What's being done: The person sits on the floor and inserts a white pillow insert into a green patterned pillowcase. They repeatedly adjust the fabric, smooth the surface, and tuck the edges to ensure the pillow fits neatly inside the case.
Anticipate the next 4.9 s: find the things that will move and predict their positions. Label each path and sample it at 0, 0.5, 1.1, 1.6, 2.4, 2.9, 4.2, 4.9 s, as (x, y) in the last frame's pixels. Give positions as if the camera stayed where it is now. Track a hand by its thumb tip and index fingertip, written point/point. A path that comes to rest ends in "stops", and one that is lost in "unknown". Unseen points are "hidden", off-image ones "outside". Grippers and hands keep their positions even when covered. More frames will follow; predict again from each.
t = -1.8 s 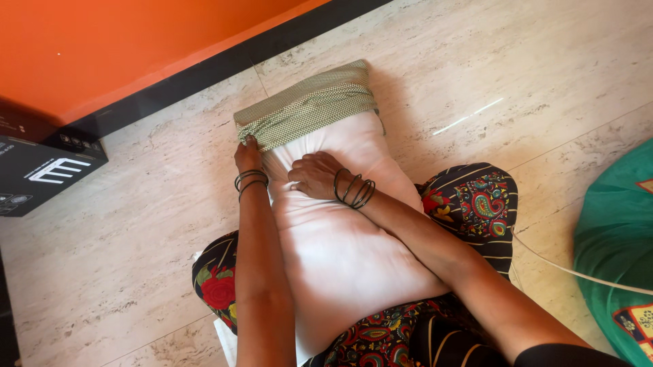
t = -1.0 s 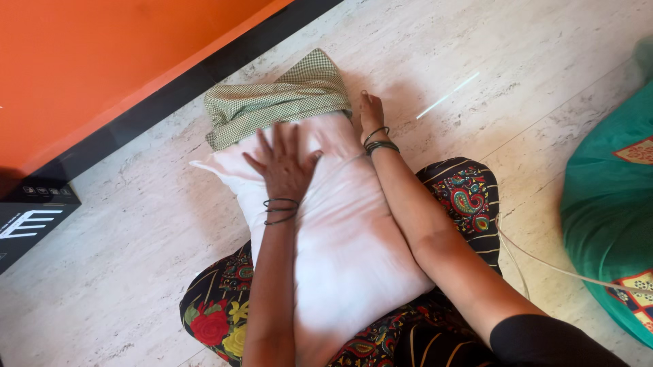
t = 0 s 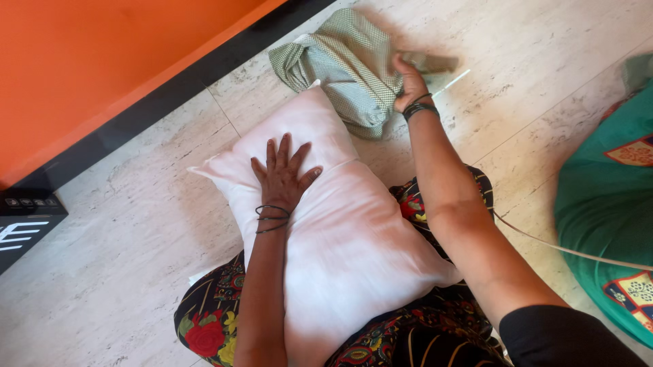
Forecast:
white pillow insert: (326, 216) (308, 209) (308, 127) (270, 132) (294, 135) (275, 163) (273, 168) (265, 167)
green checked pillowcase: (347, 69) (339, 102) (410, 121) (334, 156) (285, 321) stops
left hand: (320, 170)/(306, 145) (318, 336)/(273, 268) (257, 236)/(224, 219) (267, 255)/(223, 221) (253, 224)/(211, 203) (234, 202)/(196, 189) (269, 168)/(230, 147) (310, 239)/(283, 184)
right hand: (399, 53)/(391, 58) (319, 137)/(330, 135) (376, 125)/(382, 122) (302, 229)/(302, 190) (386, 96)/(411, 86) (352, 98)/(375, 66) (287, 189)/(279, 150) (362, 210)/(338, 154)

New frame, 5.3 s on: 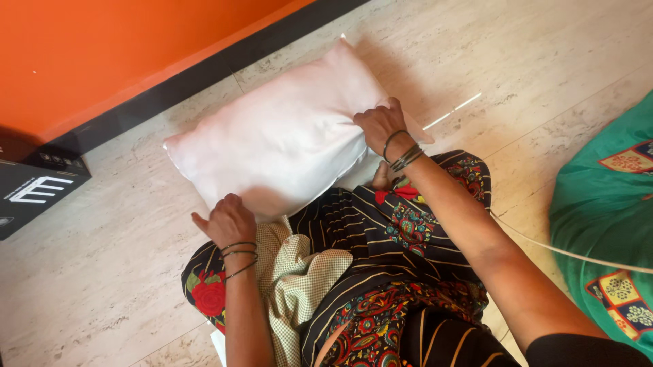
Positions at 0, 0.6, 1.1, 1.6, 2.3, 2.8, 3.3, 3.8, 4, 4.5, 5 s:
white pillow insert: (289, 138) (292, 165) (267, 108) (267, 110) (294, 140) (298, 129) (234, 127) stops
green checked pillowcase: (296, 280) (296, 280) (296, 280) (296, 280) (296, 280) (296, 280) (294, 246) (308, 129) (312, 130) (298, 128) (297, 144)
left hand: (237, 200)/(239, 203) (182, 168)/(182, 165) (276, 164)/(242, 140) (196, 173)/(160, 179) (300, 143)/(257, 121) (291, 140)/(252, 121) (250, 150)/(245, 134) (248, 179)/(218, 166) (303, 187)/(274, 174) (312, 198)/(273, 175) (324, 213)/(317, 192)
right hand: (371, 124)/(361, 126) (393, 70)/(378, 80) (319, 143)/(320, 112) (363, 105)/(381, 82) (307, 126)/(324, 93) (297, 148)/(308, 113) (282, 207)/(270, 201) (384, 97)/(400, 68) (375, 109)/(389, 92) (353, 122)/(340, 114) (345, 162)/(336, 146)

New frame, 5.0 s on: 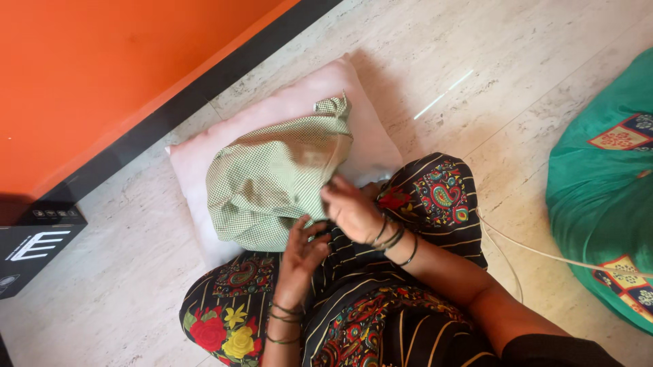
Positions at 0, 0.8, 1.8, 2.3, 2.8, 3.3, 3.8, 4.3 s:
green checked pillowcase: (278, 178) (239, 220) (221, 125) (298, 227) (222, 124) (229, 220) (229, 225) (267, 191)
left hand: (314, 241)/(304, 221) (172, 273)/(166, 258) outside (128, 307)/(124, 302) (63, 325)/(31, 317) (331, 264)/(335, 239) (323, 287)/(333, 254) (379, 279)/(377, 249)
right hand: (325, 190)/(314, 175) (343, 181)/(340, 166) unknown

